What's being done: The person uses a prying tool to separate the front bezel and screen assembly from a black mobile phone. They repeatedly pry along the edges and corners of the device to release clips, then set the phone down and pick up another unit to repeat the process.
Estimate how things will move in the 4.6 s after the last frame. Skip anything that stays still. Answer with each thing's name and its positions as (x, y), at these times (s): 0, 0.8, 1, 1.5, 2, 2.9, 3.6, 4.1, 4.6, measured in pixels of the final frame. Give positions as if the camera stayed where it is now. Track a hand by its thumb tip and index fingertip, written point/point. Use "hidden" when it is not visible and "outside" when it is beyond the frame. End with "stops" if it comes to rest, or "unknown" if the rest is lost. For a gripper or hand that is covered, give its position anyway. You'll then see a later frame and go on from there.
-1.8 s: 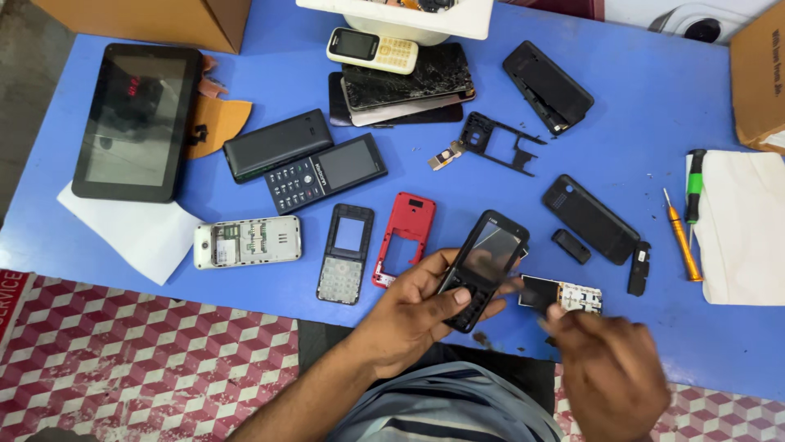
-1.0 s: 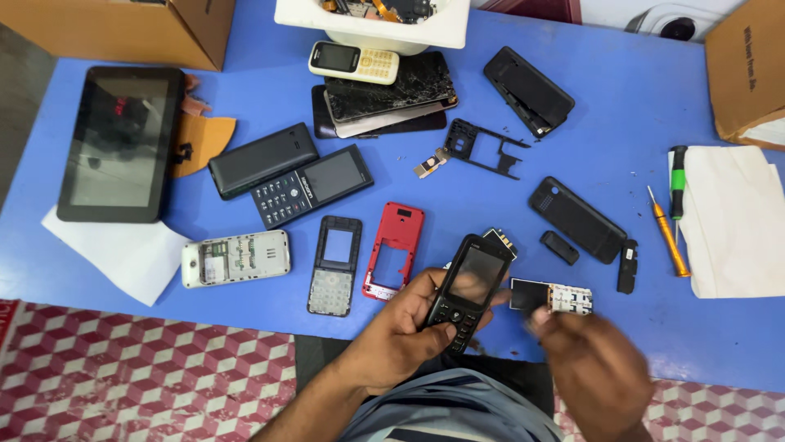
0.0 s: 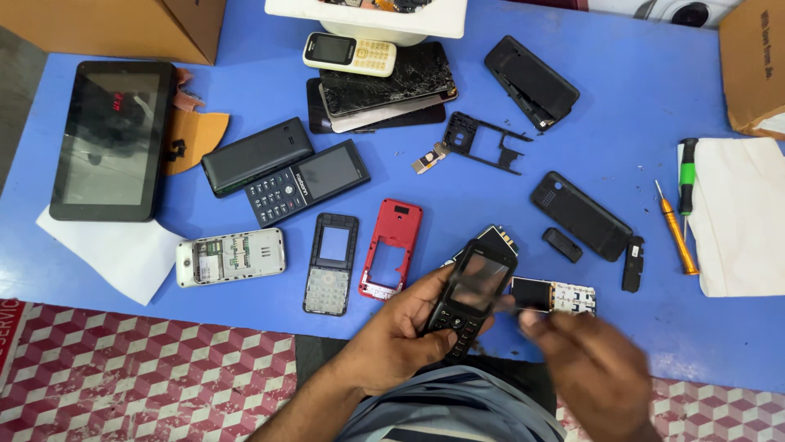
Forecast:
black phone front housing with keypad: (469, 300) (463, 297) (462, 294) (459, 296) (455, 295) (466, 280) (465, 282) stops
gray and white toothbrush: (525, 309) (541, 305) (539, 308) (539, 302) (530, 292) (496, 306) (505, 289) (508, 294) (501, 298)
left hand: (452, 341)/(479, 260) (448, 338)/(476, 257) (447, 335)/(472, 256) (451, 335)/(468, 255) (449, 332)/(465, 258) (470, 320)/(465, 271) stops
right hand: (539, 328)/(542, 317) (555, 338)/(558, 327) (553, 345)/(559, 340) (551, 327)/(556, 330) (536, 316)/(541, 315) (504, 330)/(507, 318) (502, 329)/(510, 310) (504, 326)/(516, 304) (507, 330)/(513, 311)

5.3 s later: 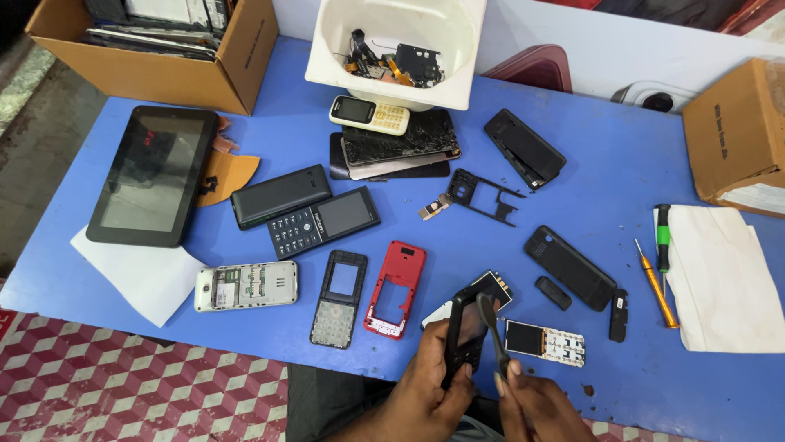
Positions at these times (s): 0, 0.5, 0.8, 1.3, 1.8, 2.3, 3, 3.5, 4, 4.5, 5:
black phone front housing with keypad: (466, 336) (464, 332) (470, 334) (477, 339) (475, 338) (473, 336) (470, 330) (465, 323) (465, 318) (464, 321) (456, 313)
gray and white toothbrush: (500, 351) (491, 353) (502, 357) (526, 350) (540, 352) (548, 345) (524, 354) (507, 345) (511, 331) (498, 338) (481, 355)
left hand: (469, 373)/(469, 318) (468, 373)/(467, 314) (468, 375)/(473, 314) (466, 377)/(467, 294) (467, 372)/(470, 294) (470, 372)/(469, 295) (455, 367)/(472, 286) (456, 364)/(464, 294) (453, 359)/(469, 287) (456, 359)/(467, 291) (447, 354)/(456, 276)
right hand: (509, 388)/(512, 366) (508, 391)/(508, 365) (512, 386)/(515, 373) (526, 370)/(532, 367) (542, 379)/(548, 377) (549, 376)/(551, 371) (549, 366)/(554, 375) (505, 374)/(513, 346) (496, 378)/(498, 352) (492, 370)/(504, 350) (501, 379)/(504, 361)

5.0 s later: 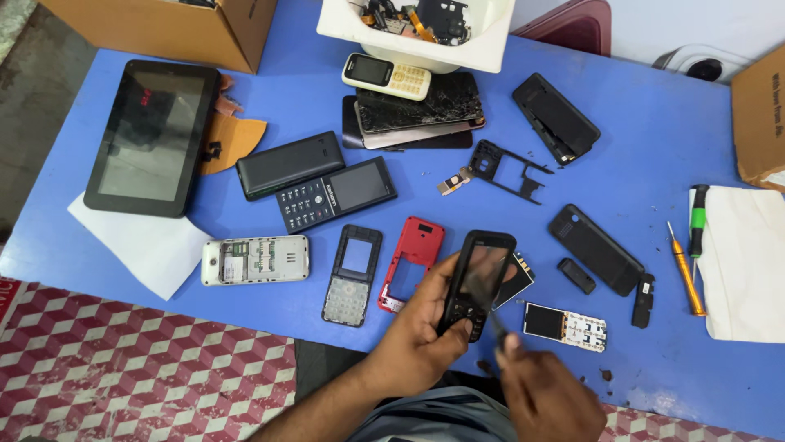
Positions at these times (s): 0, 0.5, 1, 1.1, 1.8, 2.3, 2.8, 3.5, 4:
black phone front housing with keypad: (476, 286) (469, 283) (468, 286) (465, 286) (476, 280) (478, 281) (507, 289) (488, 280) (486, 280)
gray and white toothbrush: (498, 328) (498, 349) (507, 354) (532, 343) (558, 325) (548, 288) (577, 271) (612, 299) (532, 359)
left hand: (465, 328)/(477, 246) (459, 332)/(470, 241) (458, 333)/(465, 241) (459, 333)/(460, 241) (462, 310)/(469, 254) (462, 319)/(462, 273) (479, 330)/(481, 305) (486, 322)/(488, 300) (474, 315)/(471, 306)
right hand: (518, 353)/(522, 335) (521, 362)/(523, 352) (530, 371)/(535, 355) (533, 378)/(539, 360) (545, 377)/(561, 335) (493, 332)/(499, 303) (531, 315)/(517, 303) (567, 338)/(615, 294) (547, 384)/(544, 352)

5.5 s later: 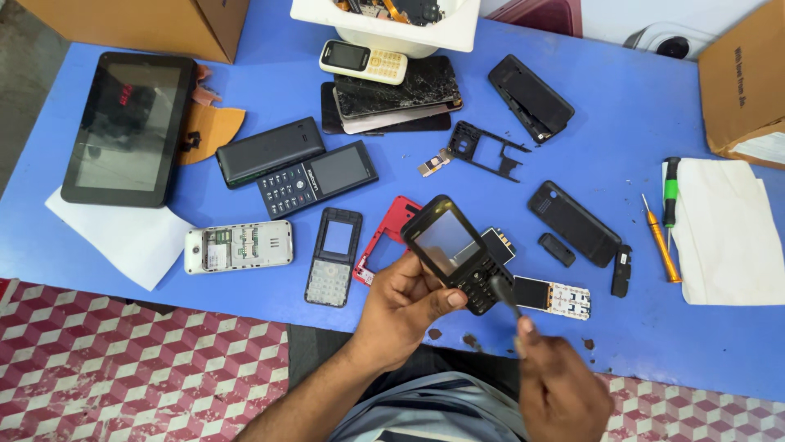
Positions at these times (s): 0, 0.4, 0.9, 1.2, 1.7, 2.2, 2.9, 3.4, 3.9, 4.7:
gray and white toothbrush: (521, 322) (516, 318) (511, 321) (514, 327) (499, 334) (503, 340) (506, 333) (521, 314) (519, 305) (507, 326)
left hand: (460, 296)/(458, 274) (455, 301)/(457, 267) (455, 297)/(446, 286) (458, 299)/(442, 292) (456, 296)/(443, 289) (453, 292)/(440, 286) (455, 292)/(442, 285) (454, 292)/(445, 285) (450, 291)/(443, 282) (450, 294)/(439, 284)
right hand: (524, 341)/(530, 313) (518, 341)/(522, 314) (525, 341)/(520, 313) (527, 345)/(517, 323) (518, 348)/(508, 326) (526, 354)/(516, 336) (522, 351)/(519, 332) (520, 327)/(511, 303) (520, 332)/(514, 309) (528, 340)/(520, 321)

